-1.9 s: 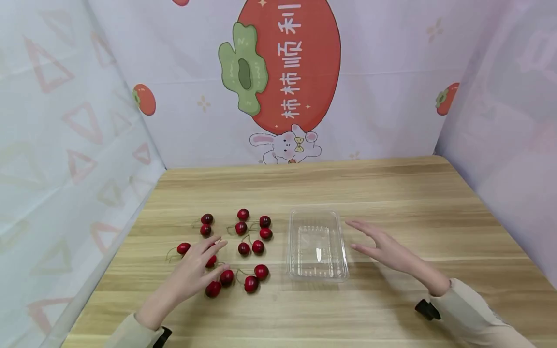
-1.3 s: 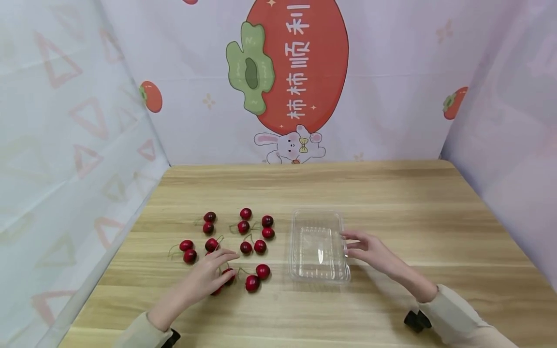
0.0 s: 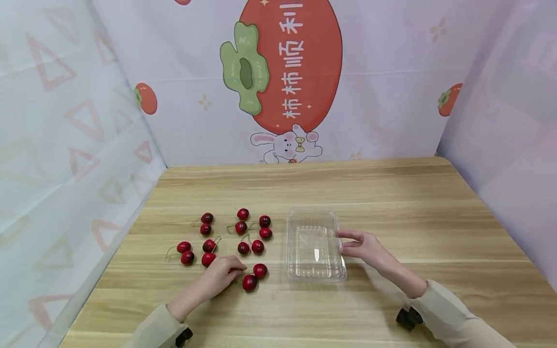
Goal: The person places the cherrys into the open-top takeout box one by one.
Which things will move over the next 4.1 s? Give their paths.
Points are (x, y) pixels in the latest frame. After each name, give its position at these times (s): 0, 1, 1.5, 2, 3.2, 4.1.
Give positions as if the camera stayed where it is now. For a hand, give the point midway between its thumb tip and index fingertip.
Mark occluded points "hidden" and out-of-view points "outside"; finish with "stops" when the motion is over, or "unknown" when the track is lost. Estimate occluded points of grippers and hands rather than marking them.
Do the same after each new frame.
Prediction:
pair of red cherries: (255, 276) (260, 266) (266, 251) (278, 237) (297, 225) (297, 230)
left hand: (244, 272) (246, 268) (252, 254) (265, 240) (286, 227) (290, 226)

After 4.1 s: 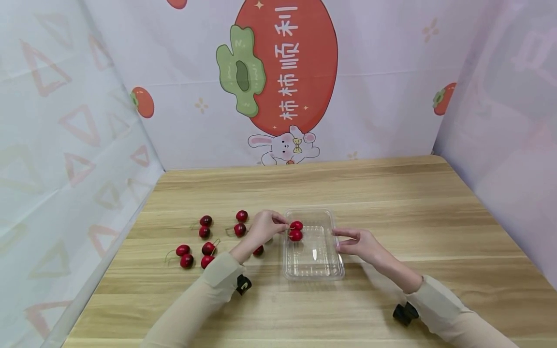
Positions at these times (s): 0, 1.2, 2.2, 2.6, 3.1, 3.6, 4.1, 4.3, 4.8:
left hand: (289, 227) (275, 223) (249, 232) (246, 234) stops

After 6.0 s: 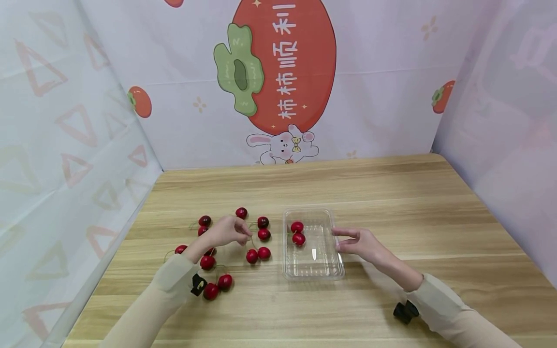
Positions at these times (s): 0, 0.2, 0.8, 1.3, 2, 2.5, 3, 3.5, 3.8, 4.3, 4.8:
pair of red cherries: (258, 255) (257, 249) (263, 240) (274, 237) (290, 241) (295, 252) (296, 254) stops
left hand: (249, 240) (250, 237) (252, 229) (262, 228) (280, 235) (287, 246) (290, 250) (291, 253) (290, 254) (286, 251) (276, 243)

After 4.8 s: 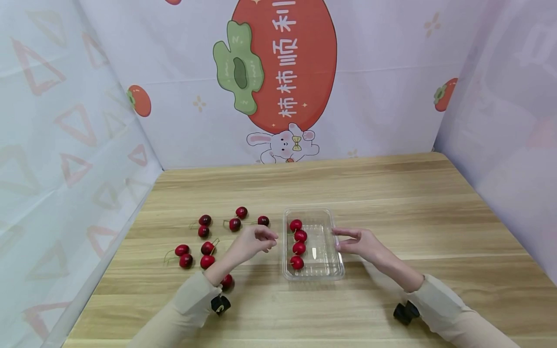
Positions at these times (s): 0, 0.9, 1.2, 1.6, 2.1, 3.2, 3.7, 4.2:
left hand: (276, 242) (259, 229) (254, 229) stops

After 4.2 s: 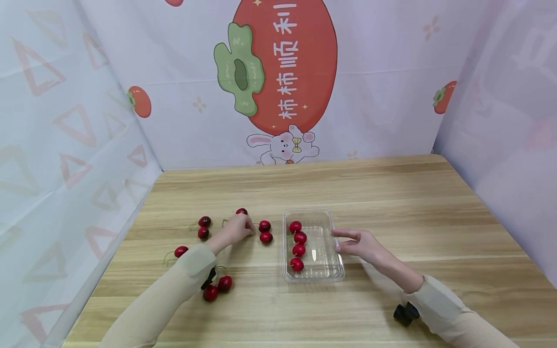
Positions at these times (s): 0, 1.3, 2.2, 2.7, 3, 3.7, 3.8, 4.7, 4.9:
pair of red cherries: (265, 232) (272, 217) (294, 222) (304, 225) (307, 227) (309, 230) stops
left hand: (253, 233) (257, 221) (281, 223) (291, 225) (296, 226) stops

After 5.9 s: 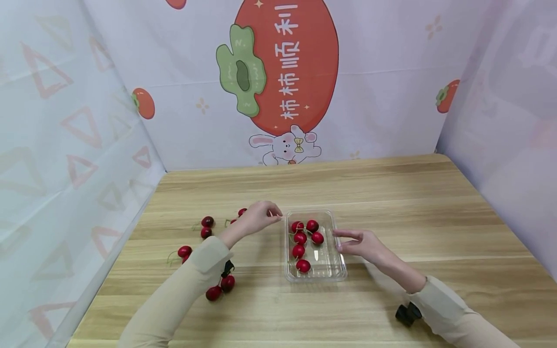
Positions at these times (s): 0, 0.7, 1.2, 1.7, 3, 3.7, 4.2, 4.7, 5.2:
left hand: (281, 219) (259, 216) (247, 215) (237, 215) (230, 218) stops

